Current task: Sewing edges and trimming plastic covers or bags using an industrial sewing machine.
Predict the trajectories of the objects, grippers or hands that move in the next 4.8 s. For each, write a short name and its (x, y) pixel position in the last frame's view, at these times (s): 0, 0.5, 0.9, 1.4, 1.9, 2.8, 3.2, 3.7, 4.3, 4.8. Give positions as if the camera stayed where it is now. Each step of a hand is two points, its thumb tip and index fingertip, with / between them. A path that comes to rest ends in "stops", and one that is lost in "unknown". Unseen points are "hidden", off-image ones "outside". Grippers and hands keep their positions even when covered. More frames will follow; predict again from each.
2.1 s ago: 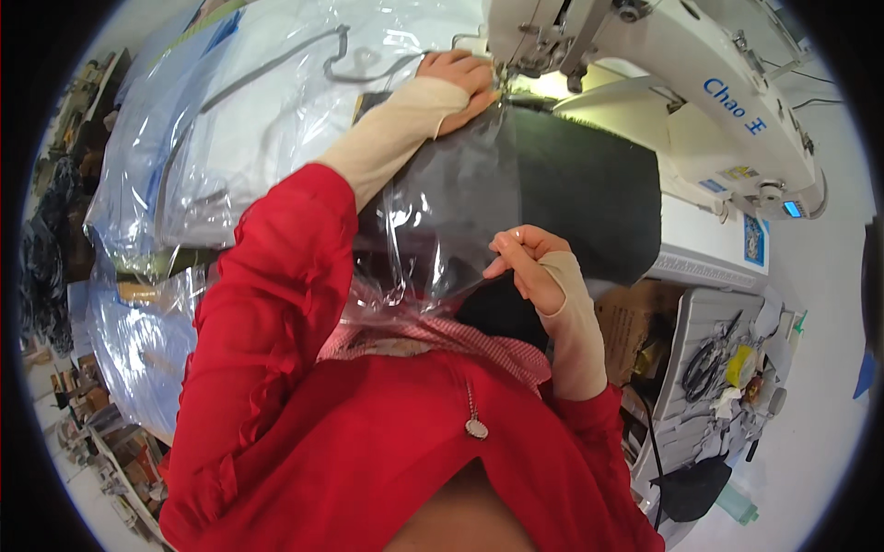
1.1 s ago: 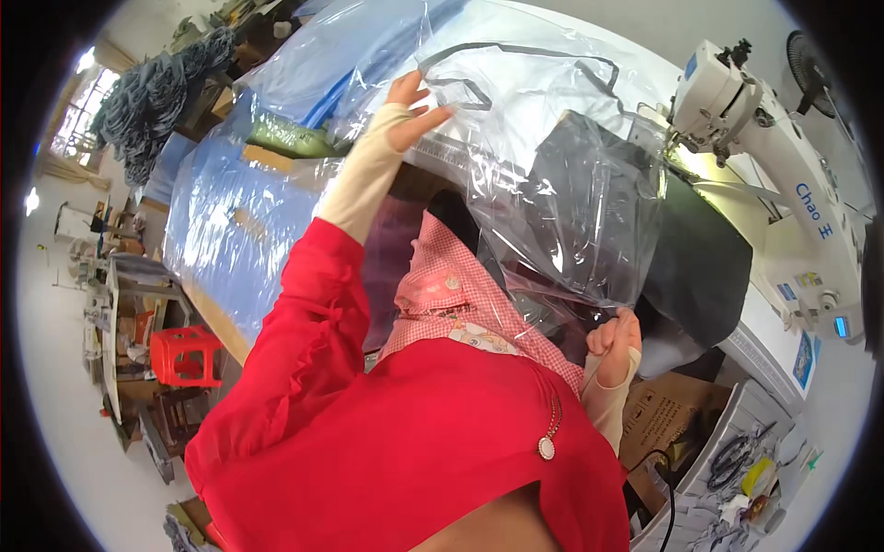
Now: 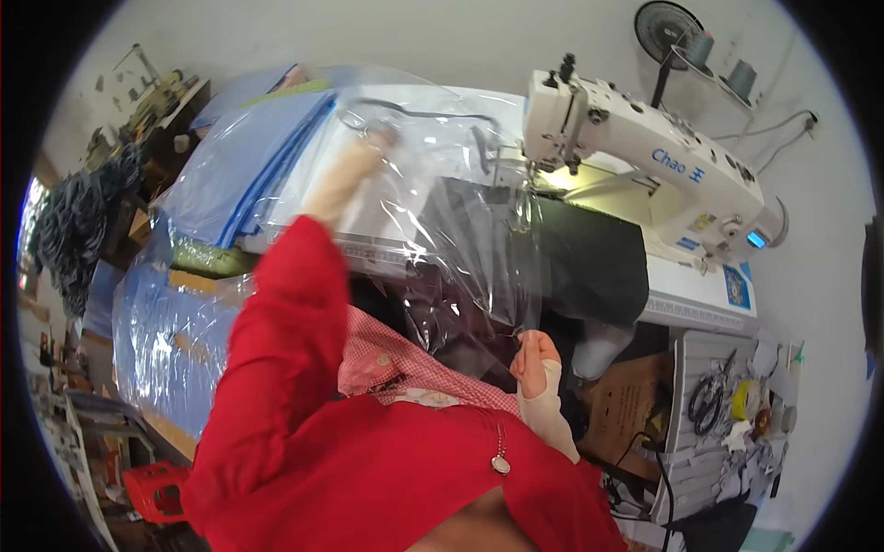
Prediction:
clear plastic cover with gray trim: (421, 221) (371, 285) (366, 281) (378, 268) (412, 279) (358, 311) (363, 304) (391, 284) (395, 269) (398, 231)
left hand: (385, 146)/(393, 143) (187, 379)/(189, 385) (305, 211)/(289, 208) (220, 148)/(225, 147) (274, 210)/(259, 200) (106, 387)/(102, 380) (362, 323)/(342, 295) (317, 305)/(320, 315) (311, 288)/(311, 301) (335, 202)/(333, 215)
right hand: (533, 332)/(521, 339) (507, 330)/(499, 338) (514, 333)/(506, 338) (511, 335)/(505, 340) (530, 334)/(531, 339) (510, 337)/(499, 342) (500, 347)/(497, 353) (500, 350)/(504, 349) (509, 350)/(503, 355) (523, 272)/(518, 286)

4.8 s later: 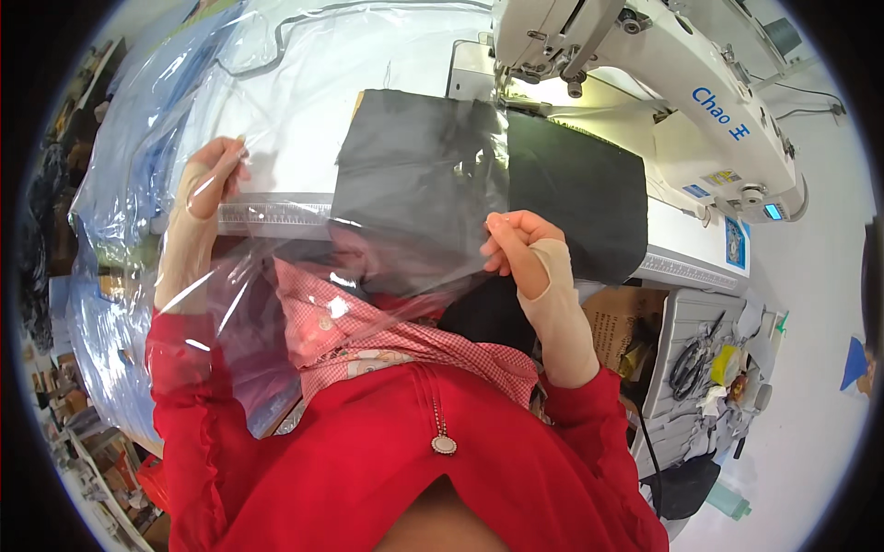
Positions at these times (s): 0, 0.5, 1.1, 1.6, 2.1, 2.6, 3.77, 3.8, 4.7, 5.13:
clear plastic cover with gray trim: (325, 172) (332, 217) (341, 294) (348, 286) (335, 267) (324, 225) (352, 76) (352, 73) (345, 53) (373, 7)
left hand: (243, 144)/(244, 159) (290, 311)/(283, 285) (352, 388)/(392, 328) (376, 348)/(389, 341) (356, 343)/(372, 334) (221, 320)/(208, 296) (255, 155)/(249, 122) (258, 147)/(252, 115) (287, 75)/(273, 82) (442, 34)/(458, 28)
right hand: (497, 221)/(489, 235) (465, 313)/(455, 319) (473, 325)/(459, 322) (481, 355)/(473, 321) (479, 380)/(471, 376) (484, 389)/(467, 381) (497, 199)/(496, 192) (496, 190)/(496, 182) (503, 144)/(505, 139) (609, 227)/(615, 220)

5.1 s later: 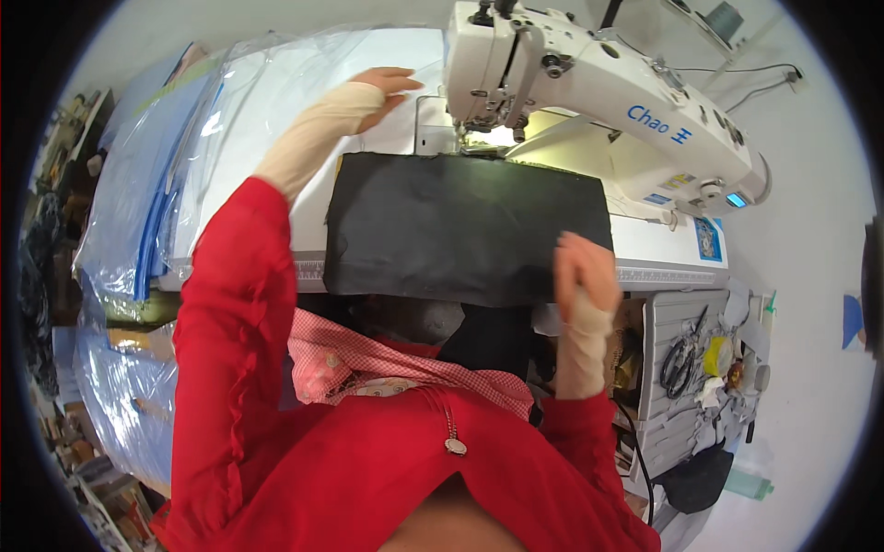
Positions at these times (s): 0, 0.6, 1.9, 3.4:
clear plastic cover with gray trim: (331, 76) (300, 86) (308, 107) (330, 162)
black-handled scissors: (681, 360) (681, 350) (441, 212) (674, 353)
left hand: (396, 95)/(410, 87) (429, 136)/(432, 121) (435, 144)/(431, 146) (232, 123)/(222, 123)
right hand: (568, 253)/(571, 245) (671, 368)/(683, 360) (456, 160)/(429, 215) (603, 308)/(619, 290)

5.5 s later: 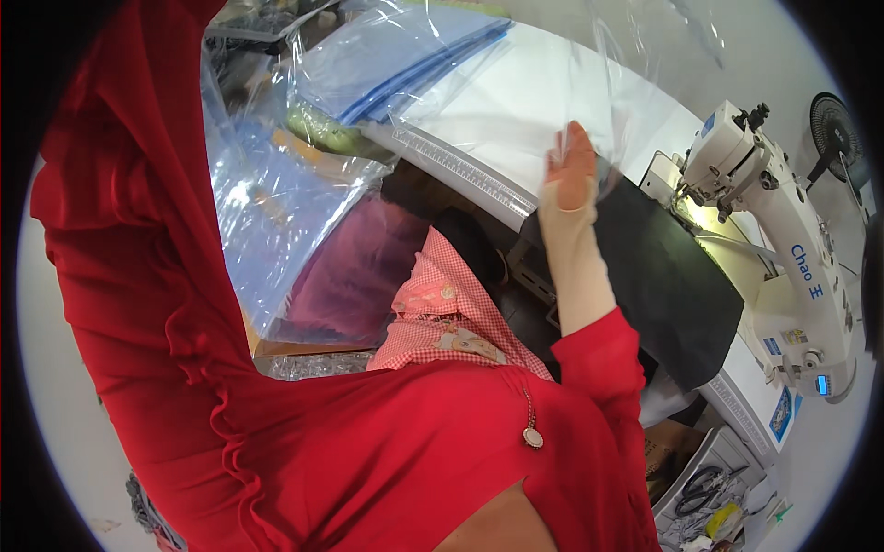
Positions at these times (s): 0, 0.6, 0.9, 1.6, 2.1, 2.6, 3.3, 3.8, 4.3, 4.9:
clear plastic cover with gray trim: (463, 76) (429, 127) (402, 157) (472, 155) (446, 175) (432, 170) (451, 141) (454, 150) (453, 167) (464, 152)
right hand: (587, 135)/(567, 132) (589, 102)/(618, 83) (561, 125)/(557, 107) (612, 197)/(615, 184) (564, 302)/(579, 281) (543, 268)/(570, 257) (652, 184)/(634, 194) (631, 188)/(623, 201) (648, 271)/(639, 270) (640, 260)/(628, 268)

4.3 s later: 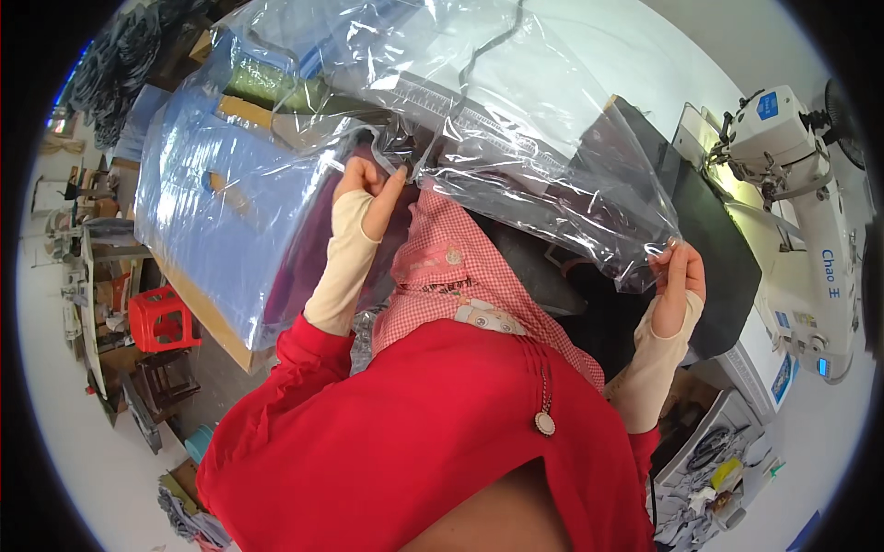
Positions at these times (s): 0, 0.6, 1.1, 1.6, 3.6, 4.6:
clear plastic cover with gray trim: (456, 117) (473, 100) (483, 108) (485, 110) (491, 128) (453, 122)
left hand: (400, 171)/(383, 181) (446, 110)/(448, 106) (413, 120)/(379, 83) (386, 82)/(388, 79) (403, 245)/(396, 242) (390, 305)/(401, 289)
right hand: (684, 247)/(673, 242) (679, 238)/(665, 243) (681, 245)/(670, 237) (657, 254)/(648, 251) (618, 4)/(625, 7) (593, 19)/(604, 13)

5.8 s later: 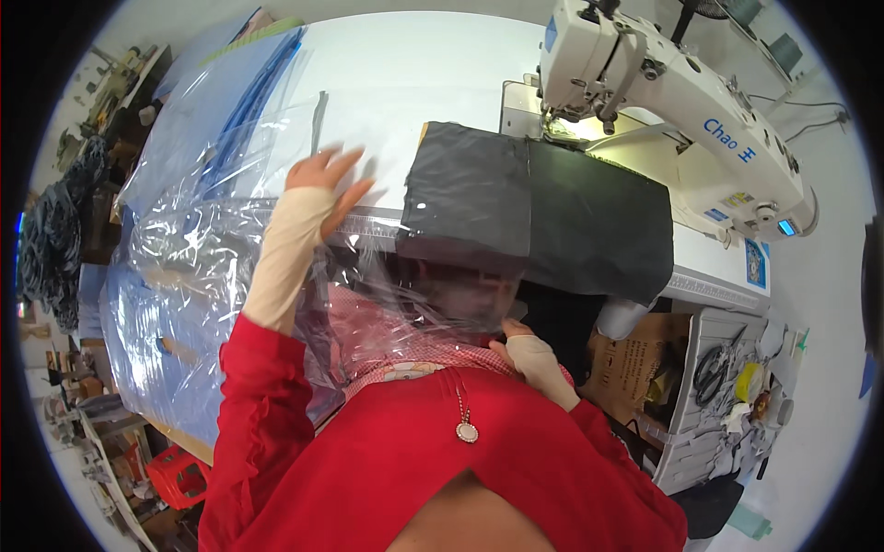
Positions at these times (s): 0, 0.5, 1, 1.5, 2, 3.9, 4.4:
clear plastic cover with gray trim: (352, 269) (338, 283) (327, 278) (319, 274) (320, 275) (350, 240) (355, 233)
left hand: (367, 197)/(359, 159) (392, 250)/(396, 190) (184, 158)/(182, 158) (189, 219)/(186, 201) (185, 220)/(185, 213) (274, 51)/(256, 64) (284, 30)/(273, 41)
right hand: (495, 339)/(502, 337) (481, 179)/(504, 143) unknown

